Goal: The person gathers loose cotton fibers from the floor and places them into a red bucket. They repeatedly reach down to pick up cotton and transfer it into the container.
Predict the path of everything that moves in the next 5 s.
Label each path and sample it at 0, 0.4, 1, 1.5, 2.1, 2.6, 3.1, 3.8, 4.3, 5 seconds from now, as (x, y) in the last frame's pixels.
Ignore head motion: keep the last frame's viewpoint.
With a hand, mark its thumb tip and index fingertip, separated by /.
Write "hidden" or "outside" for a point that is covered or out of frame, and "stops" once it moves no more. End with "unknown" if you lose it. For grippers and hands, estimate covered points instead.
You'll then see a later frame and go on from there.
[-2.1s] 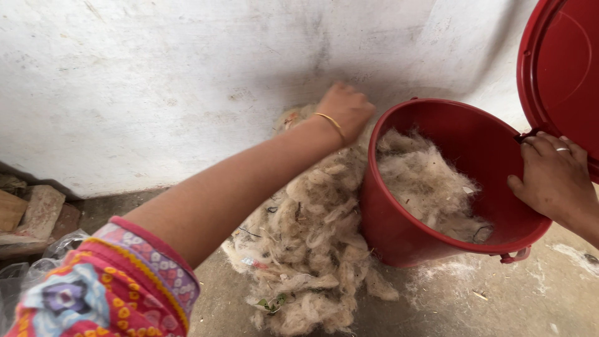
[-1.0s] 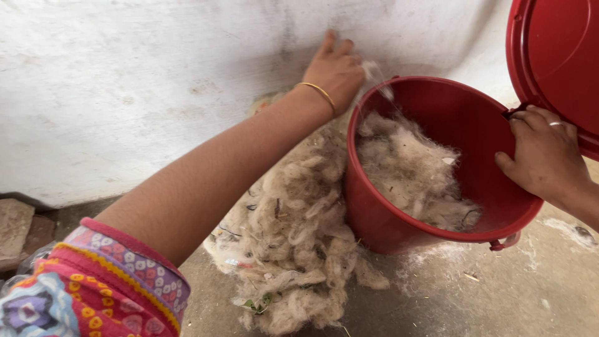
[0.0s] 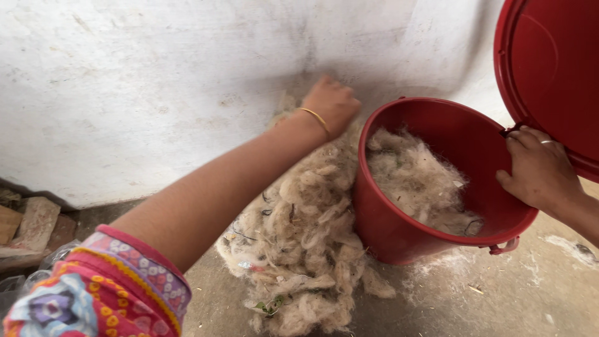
cotton tuft with dark thread: hidden hidden hidden hidden hidden hidden hidden hidden (475, 155) (354, 108)
left hand: (344, 117)/(337, 119) (417, 194)/(425, 197) (476, 217)/(481, 217) (481, 185)/(479, 181) (466, 121)/(462, 121) (293, 148)/(289, 134) (412, 163)/(424, 147) (479, 224)/(477, 208) (460, 152)/(467, 145) (342, 101)/(342, 112)
right hand: (501, 174)/(516, 140) (499, 175)/(513, 141) (498, 176)/(511, 141) (498, 178)/(508, 143) (499, 177)/(513, 144) (501, 181)/(517, 147) (496, 185)/(514, 149) (494, 178)/(505, 154) (493, 184)/(506, 157) (498, 186)/(512, 155)

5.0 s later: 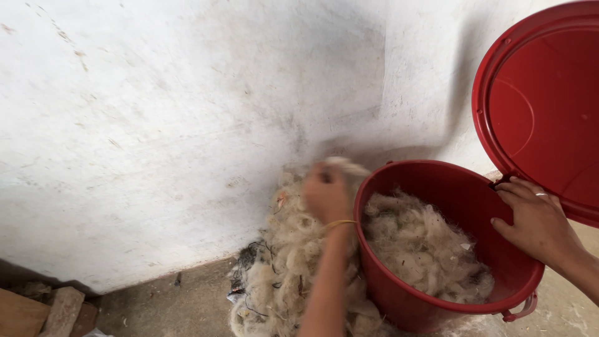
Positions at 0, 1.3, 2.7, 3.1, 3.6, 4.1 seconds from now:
long cotton strand: hidden hidden (444, 190) (456, 206) (487, 232) (487, 232)
left hand: (333, 162)/(335, 171) (479, 267)/(477, 257) (437, 153)/(439, 152) (455, 177)/(463, 175) (442, 204)/(445, 197) (393, 230)/(392, 225)

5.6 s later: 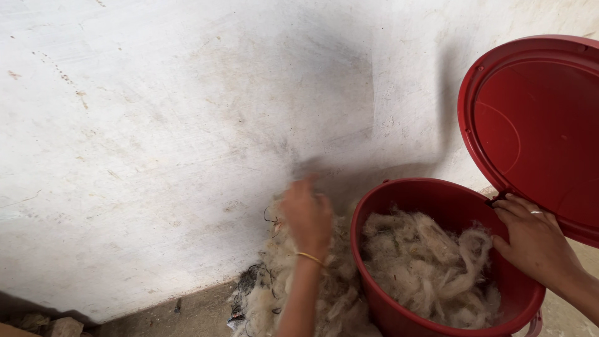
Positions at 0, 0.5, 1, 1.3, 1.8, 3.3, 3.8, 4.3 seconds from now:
wispy cotton tuft: hidden hidden hidden hidden hidden (331, 221) (378, 220) (337, 228)
left hand: (319, 194)/(315, 177) (463, 287)/(470, 284) (470, 245)/(463, 244) (476, 297)/(470, 282) (482, 245)/(473, 243) (284, 215)/(268, 205) (365, 206)/(361, 193) (335, 214)/(333, 209)
right hand: (497, 240)/(502, 211) (490, 240)/(495, 210) (486, 240)/(490, 208) (484, 238)/(489, 208) (487, 234)/(490, 209) (502, 237)/(508, 211) (498, 238)/(505, 210) (492, 239)/(498, 212)

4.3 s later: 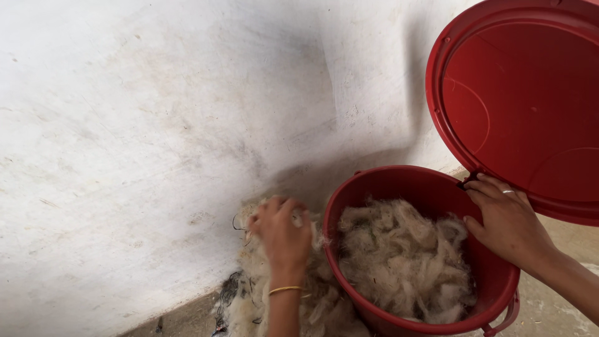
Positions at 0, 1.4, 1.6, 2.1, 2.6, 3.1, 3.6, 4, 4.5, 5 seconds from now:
small cotton tuft: hidden (347, 190) (284, 192) hidden hidden hidden hidden hidden hidden hidden
left hand: (307, 215)/(305, 210) (340, 185)/(342, 180) (270, 185)/(275, 183) (258, 227)/(243, 203) (359, 227)/(365, 223) (362, 234)/(376, 224) (363, 210)/(377, 202) (284, 202)/(296, 192) (320, 204)/(323, 190) (387, 244)/(388, 242)

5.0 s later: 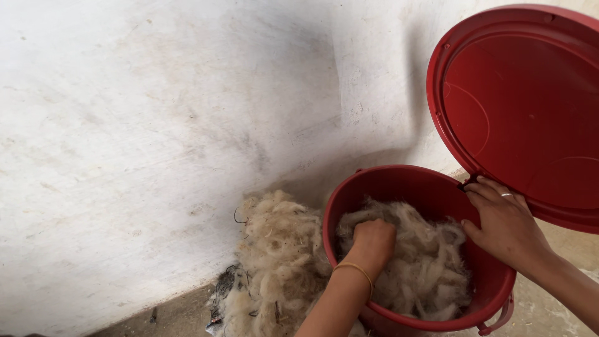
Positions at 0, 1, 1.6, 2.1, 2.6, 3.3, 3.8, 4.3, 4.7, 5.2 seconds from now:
green leafy sprig: (363, 229) (363, 229) (363, 229) (363, 229) (367, 218) (373, 197) (265, 199) (260, 215) (255, 233) (255, 233)
left hand: (383, 241)/(384, 240) (365, 183)/(364, 180) (267, 204)/(268, 201) (322, 199)/(324, 192) (359, 233)/(360, 229) (362, 190)/(363, 181) (255, 188)/(259, 181) (245, 212)/(238, 196) (361, 222)/(363, 218) (355, 226)/(357, 223)

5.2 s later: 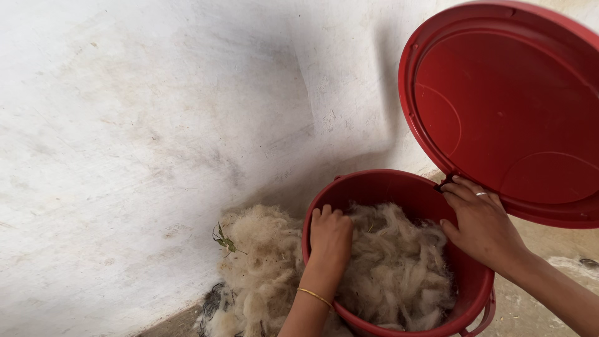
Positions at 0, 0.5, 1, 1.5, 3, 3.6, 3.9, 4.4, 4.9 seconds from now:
thick cotton tuft: hidden (358, 195) (291, 193) (256, 226) hidden hidden hidden hidden hidden
left hand: (338, 234)/(340, 230) (343, 209)/(348, 204) (282, 213)/(287, 209) (258, 237)/(257, 230) (350, 206)/(353, 187) (254, 255)/(249, 233) (281, 230)/(283, 211) (357, 257)/(370, 250) (352, 219)/(352, 209)

